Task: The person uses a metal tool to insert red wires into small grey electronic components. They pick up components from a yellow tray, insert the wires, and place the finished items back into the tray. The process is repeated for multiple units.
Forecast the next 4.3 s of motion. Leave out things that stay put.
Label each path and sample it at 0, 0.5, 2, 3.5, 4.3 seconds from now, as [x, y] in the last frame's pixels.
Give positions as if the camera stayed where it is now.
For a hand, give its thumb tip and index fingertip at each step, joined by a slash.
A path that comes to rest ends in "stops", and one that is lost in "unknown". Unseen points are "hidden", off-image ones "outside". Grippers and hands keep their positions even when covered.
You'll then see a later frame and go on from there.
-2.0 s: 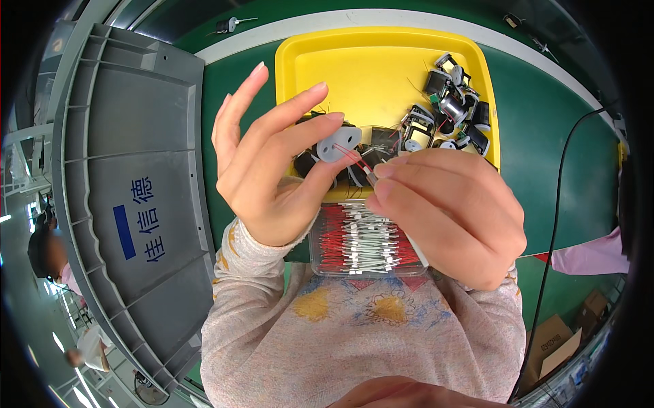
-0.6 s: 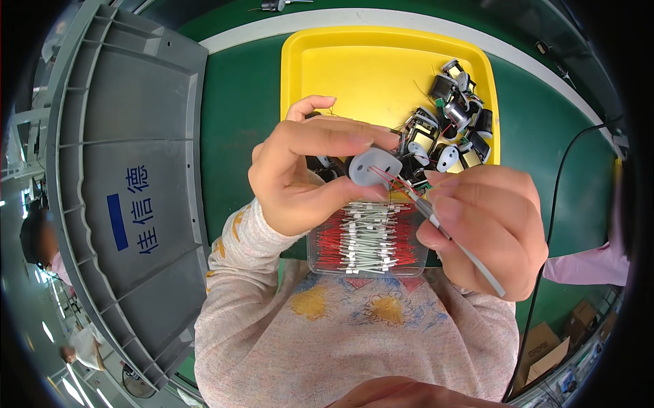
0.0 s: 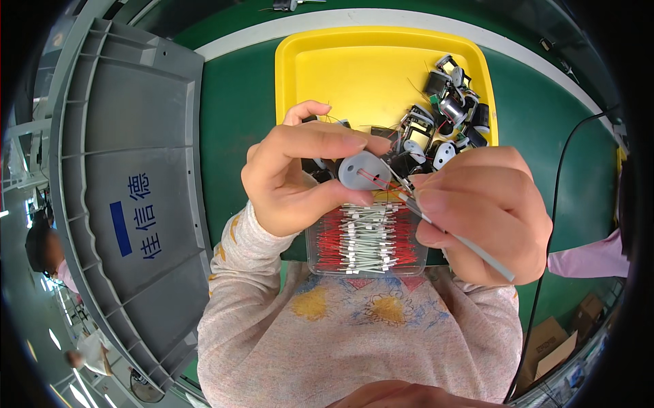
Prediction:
black component with grey oval cap: [363, 171] [355, 174] [346, 164] hidden [339, 171]
metal shaft with red wires: [426, 215] [402, 215] [416, 216] [397, 195] [393, 214]
left hand: [373, 200]/[343, 146] [367, 196]/[339, 150] [361, 197]/[319, 136] unknown
right hand: [407, 233]/[434, 201] [392, 242]/[411, 223] [395, 227]/[431, 191] [397, 220]/[419, 199] [387, 234]/[412, 213]

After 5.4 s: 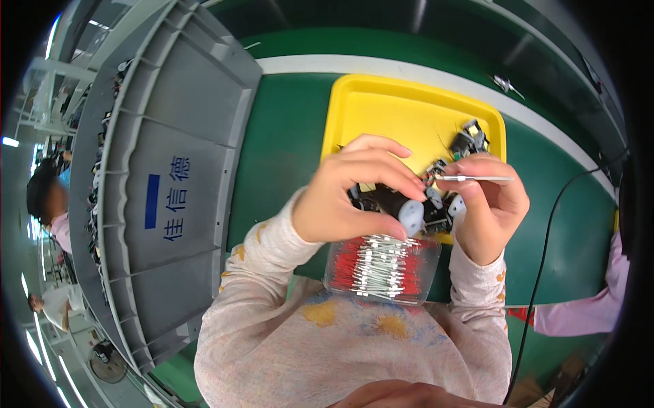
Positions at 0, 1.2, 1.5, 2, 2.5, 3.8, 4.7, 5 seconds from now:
black component with grey oval cap: [399, 209] [399, 187] [396, 185] [391, 186] [391, 186] hidden [389, 190] [388, 190]
metal shaft with red wires: [458, 178] [454, 215] [443, 218] [435, 219] [442, 216] [444, 222] [443, 224] [440, 226]
left hand: [403, 246]/[415, 197] [403, 207]/[387, 162] [403, 208]/[379, 162] [401, 210]/[371, 163] [401, 210]/[372, 163] unknown
right hand: [461, 181]/[464, 167] [438, 219]/[461, 199] [431, 226]/[457, 208] [427, 226]/[456, 216] [429, 230]/[455, 205] [428, 234]/[455, 211] [428, 234]/[457, 210] [429, 239]/[454, 214]

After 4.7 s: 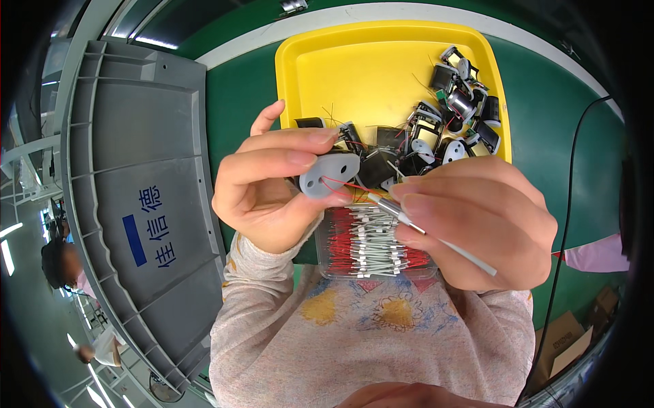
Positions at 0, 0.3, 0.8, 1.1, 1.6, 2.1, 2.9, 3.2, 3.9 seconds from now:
black component with grey oval cap: [328, 175] [329, 176] [328, 177] [326, 179] [327, 182] [325, 171] [333, 196] [334, 201] [357, 194]
metal shaft with red wires: [403, 216] [404, 215] [408, 206] [404, 210] [397, 218] [371, 209] [384, 224] [384, 229] [407, 151]
left hand: [355, 197]/[295, 159] [355, 198]/[296, 159] [357, 201]/[295, 162] [354, 202]/[292, 163] [356, 205]/[290, 164] [355, 195]/[295, 152] [364, 219]/[280, 168] [360, 223]/[287, 184] [362, 227]/[381, 182]
right hand: [389, 228]/[416, 197] [396, 231]/[418, 200] [391, 224]/[412, 189] [401, 226]/[417, 195] [391, 222]/[417, 203] [395, 212]/[398, 207] [384, 232]/[399, 218] [386, 238]/[407, 229] [402, 155]/[393, 145]

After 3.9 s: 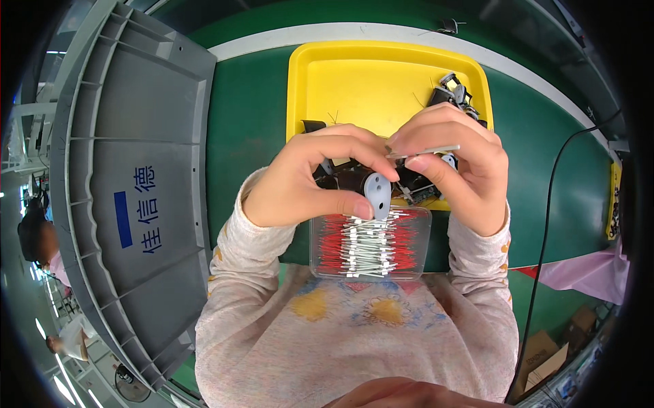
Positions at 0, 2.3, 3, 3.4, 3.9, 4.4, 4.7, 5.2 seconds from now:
black component with grey oval cap: [366, 189] [378, 192] [368, 171] [362, 173] [361, 172] [357, 172] [358, 175] [353, 163]
metal shaft with red wires: [417, 153] [450, 133] [450, 194] [448, 192] [423, 231] [414, 243] [414, 226] [406, 206]
left hand: [367, 220]/[389, 180] [381, 224]/[398, 177] [380, 202]/[346, 136] [378, 196]/[328, 128] [377, 189]/[321, 123] [375, 191]/[312, 120] [373, 189]/[313, 122] [357, 173]/[303, 97]
right hand: [412, 157]/[406, 147] [449, 140]/[459, 118] [425, 200]/[456, 182] [431, 202]/[465, 183] [408, 240]/[445, 235] [404, 249]/[433, 253] [404, 236]/[437, 234] [401, 219]/[433, 208]

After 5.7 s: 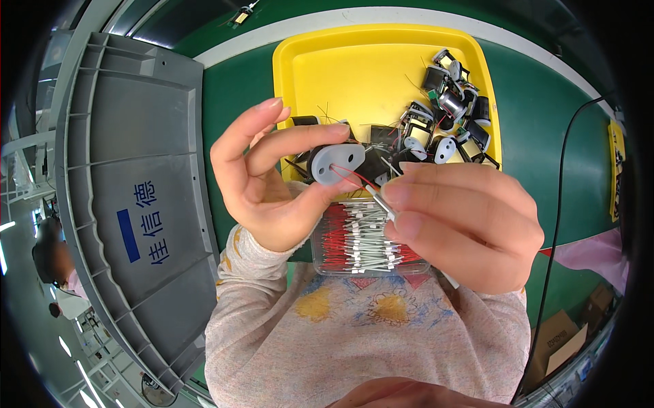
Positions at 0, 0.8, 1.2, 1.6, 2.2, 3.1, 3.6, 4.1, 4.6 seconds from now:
black component with grey oval cap: [335, 163] [331, 173] [337, 166] [350, 183] [326, 146] [335, 121] [286, 11] hidden hidden
metal shaft with red wires: [386, 208] [374, 168] [369, 164] [368, 178] [367, 130] [348, 74] outside hidden hidden
black component with grey oval cap: hidden hidden hidden hidden hidden hidden [361, 168] [361, 168] [355, 145]
left hand: [357, 176]/[268, 101] [363, 194]/[334, 148] [363, 191]/[337, 140] [362, 201]/[348, 157] [354, 167]/[338, 117] [333, 122]/[320, 93] [288, 1]/outside [318, 94]/[323, 72] [350, 152]/[352, 119]
right hand: [387, 228]/[407, 215] [394, 177]/[395, 157] [402, 183]/[388, 152] [406, 205]/[386, 166] [377, 138]/[373, 123] [343, 98]/[342, 84] [466, 64]/[459, 25] [450, 128]/[445, 99] [402, 238]/[397, 221]

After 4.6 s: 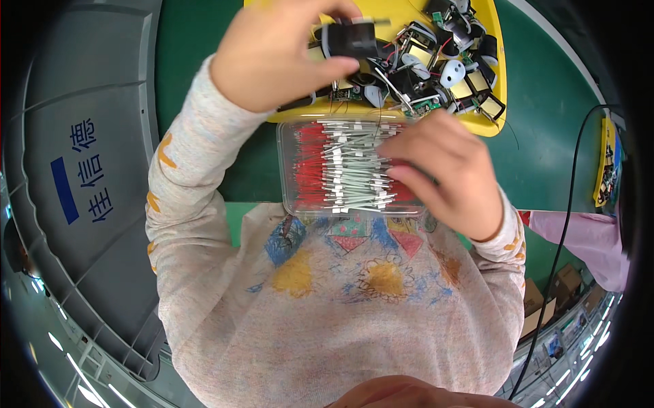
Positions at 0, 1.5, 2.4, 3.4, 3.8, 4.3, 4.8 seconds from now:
black component with grey oval cap: [349, 40] [324, 26] [331, 45] [322, 13] [312, 8] [310, 1] outside
metal shaft with red wires: hidden outside outside [432, 83] [424, 100] [415, 54] [408, 47]
left hand: [336, 59]/[344, 17] [350, 81]/[307, 38] [345, 113]/[361, 33] [343, 65]/outside [335, 53]/outside [323, 36]/outside [320, 40]/outside
right hand: [401, 171]/[396, 148] outside [404, 8]/outside [407, 90]/[493, 81] [407, 109]/[482, 95] [394, 65]/[480, 39] [389, 60]/[472, 40]

